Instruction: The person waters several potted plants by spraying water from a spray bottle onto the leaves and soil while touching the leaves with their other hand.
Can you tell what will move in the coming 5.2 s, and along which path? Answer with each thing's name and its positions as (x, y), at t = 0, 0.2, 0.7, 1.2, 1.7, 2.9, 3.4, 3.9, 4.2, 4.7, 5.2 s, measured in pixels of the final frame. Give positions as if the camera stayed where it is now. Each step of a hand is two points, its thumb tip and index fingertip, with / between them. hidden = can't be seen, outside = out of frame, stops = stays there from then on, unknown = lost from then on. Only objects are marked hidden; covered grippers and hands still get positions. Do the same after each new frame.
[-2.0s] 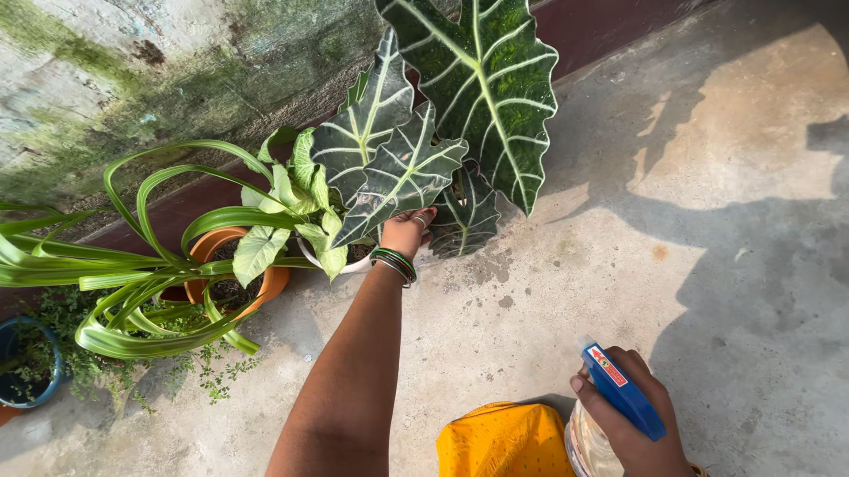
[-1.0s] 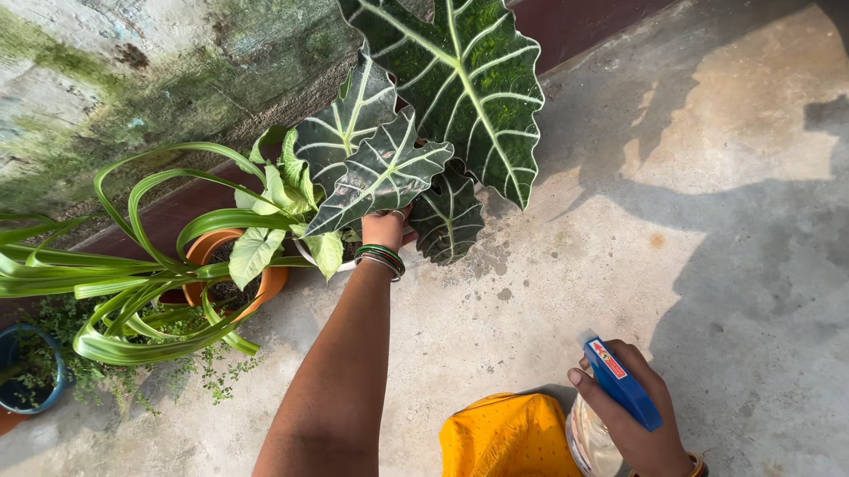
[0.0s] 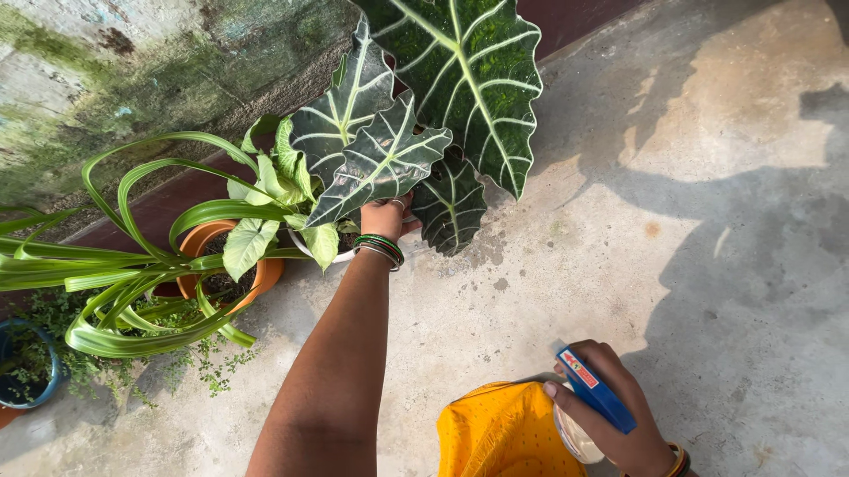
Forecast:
clear spray bottle with blue trigger head: (588, 404) (595, 408) (601, 413) (610, 410) (614, 402) (503, 305) (477, 292) (484, 306) (484, 293) (521, 298) (545, 331)
left hand: (405, 196)/(410, 189) (407, 194)/(411, 189) (410, 193)/(413, 188) (413, 192)/(417, 188) (419, 195)/(421, 194) (406, 178)/(345, 138) (395, 172)/(328, 142) (412, 199)/(405, 173) (406, 188)/(414, 183) (415, 193)/(409, 186) (394, 188)/(390, 192)
right hand: (553, 385)/(561, 373) (557, 386)/(561, 370) (567, 384)/(574, 370) (576, 372)/(584, 368) (582, 365)/(593, 364) (460, 299)/(482, 267) (452, 272)/(458, 256) (459, 281)/(463, 265) (471, 281)/(469, 256) (496, 282)/(494, 258) (518, 308)/(524, 282)

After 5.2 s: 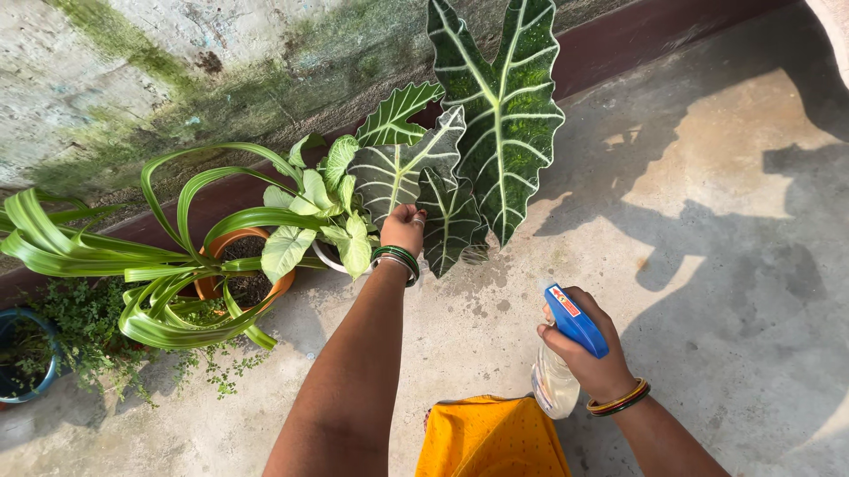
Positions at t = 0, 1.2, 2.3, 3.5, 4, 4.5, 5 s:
clear spray bottle with blue trigger head: (565, 350) (545, 358) (573, 361) (555, 344) (558, 346) (565, 342) (574, 325)
left hand: (424, 212)/(418, 215) (428, 205)/(426, 208) (425, 197)/(423, 200) (427, 207)/(424, 208) (428, 207)/(423, 209) (411, 215)/(412, 201) (382, 195)/(357, 158)
right hand: (542, 329)/(548, 306) (521, 345)/(521, 319) (546, 340)/(546, 319) (530, 326)/(533, 306) (541, 330)/(544, 306) (544, 327)/(551, 300) (556, 308)/(559, 279)

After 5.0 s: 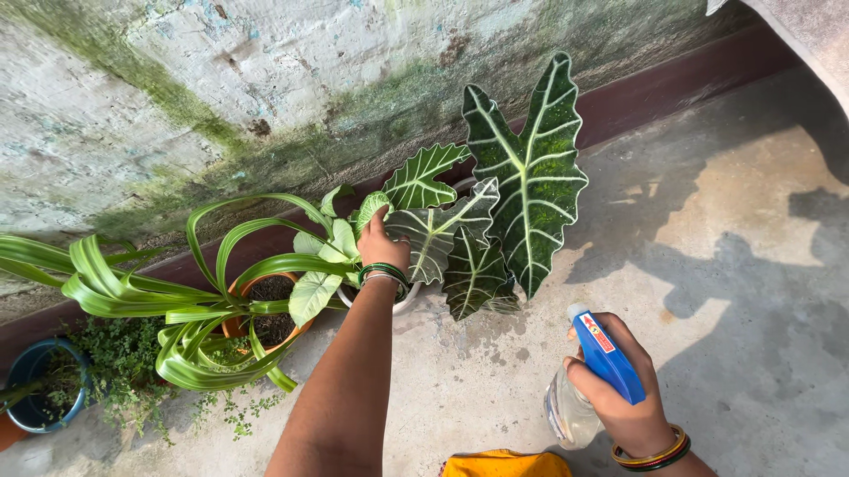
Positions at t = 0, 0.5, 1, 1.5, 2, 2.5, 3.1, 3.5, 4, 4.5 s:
clear spray bottle with blue trigger head: (590, 382) (578, 384) (573, 387) (596, 359) (587, 310) (574, 311) (573, 346) (581, 353) (583, 317) (566, 309)
left hand: (403, 241)/(382, 206) (397, 226)/(392, 223) (395, 198)/(391, 196) (416, 169)/(415, 165) (419, 180)/(419, 176) (421, 198)/(420, 196) (423, 216)/(423, 213) (414, 212)/(414, 209) stops
right hand: (572, 364)/(575, 335) (558, 365)/(559, 343) (553, 362)/(554, 341) (574, 325)/(572, 305) (561, 283)/(559, 259) (543, 283)/(539, 256) (537, 314)/(537, 306) (537, 329)/(546, 322) (525, 292)/(530, 283) (501, 287)/(509, 276)

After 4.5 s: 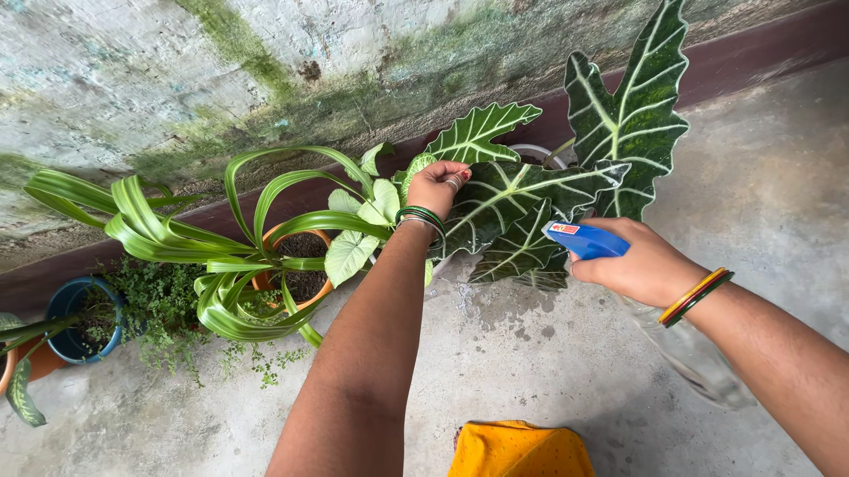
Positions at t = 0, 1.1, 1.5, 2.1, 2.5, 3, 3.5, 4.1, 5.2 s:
clear spray bottle with blue trigger head: (643, 302) (611, 333) (652, 246) (669, 183) (698, 172) (693, 174) (686, 165) (680, 127) (627, 156)
left hand: (467, 175)/(466, 170) (463, 200)/(469, 195) (474, 213)/(480, 204) (473, 164)/(469, 176) (503, 203)/(485, 180) (483, 216)/(462, 199) (476, 219)/(452, 200) stops
right hand: (570, 271)/(577, 260) (555, 291)/(560, 284) (585, 204)/(593, 199) (608, 154)/(612, 150) (600, 156)/(609, 144) (598, 162)/(602, 154) (586, 160)/(600, 150) (581, 133)/(590, 120) (550, 137)/(562, 133)

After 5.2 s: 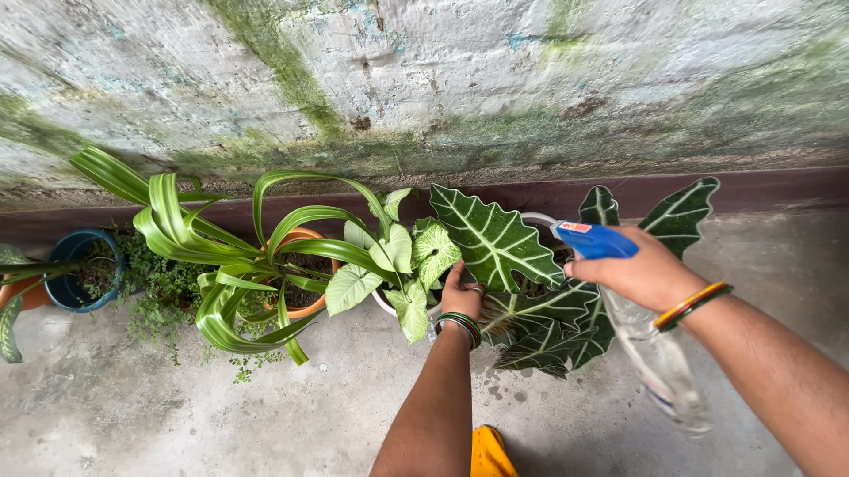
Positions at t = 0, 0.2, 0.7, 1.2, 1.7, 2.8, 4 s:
clear spray bottle with blue trigger head: (634, 315) (602, 342) (449, 350) (407, 333) (369, 295) (358, 346) (375, 326)
left hand: (482, 286)/(465, 259) (490, 282)/(468, 256) (469, 358)/(455, 321) (424, 338)/(409, 325) (384, 312)/(371, 307) (387, 324)/(377, 313) (391, 335)/(381, 317)
right hand: (568, 272)/(581, 266) (541, 298)/(562, 286) (419, 389)/(462, 313) (416, 380)/(426, 344) (441, 310)/(449, 287) (322, 380)/(379, 341) (456, 246)/(455, 241)

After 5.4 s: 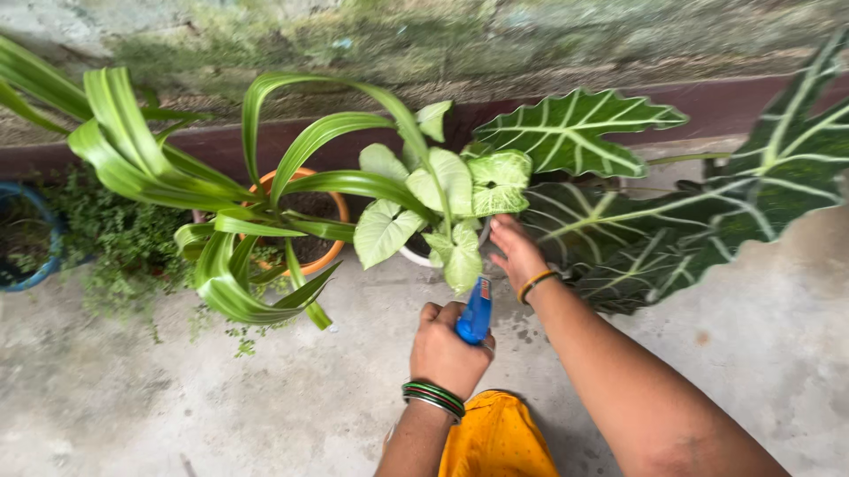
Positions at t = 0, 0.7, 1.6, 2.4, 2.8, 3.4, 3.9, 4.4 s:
clear spray bottle with blue trigger head: (467, 329) (451, 328) (449, 319) (440, 267) (450, 268) (441, 249) (425, 201) (405, 177)
left hand: (485, 334)/(468, 314) (465, 331)/(451, 320) (464, 325)/(447, 307) (454, 278)/(432, 262) (461, 278)/(440, 258) (455, 260)/(436, 244) (444, 213)/(416, 198) (427, 187)/(402, 176)
right hand: (496, 222)/(494, 213) (475, 232)/(454, 235) (482, 226)/(452, 228) (468, 178)/(461, 174) (472, 209)/(463, 185) (475, 230)/(467, 205) (493, 189)/(492, 168) (492, 128)/(486, 116)

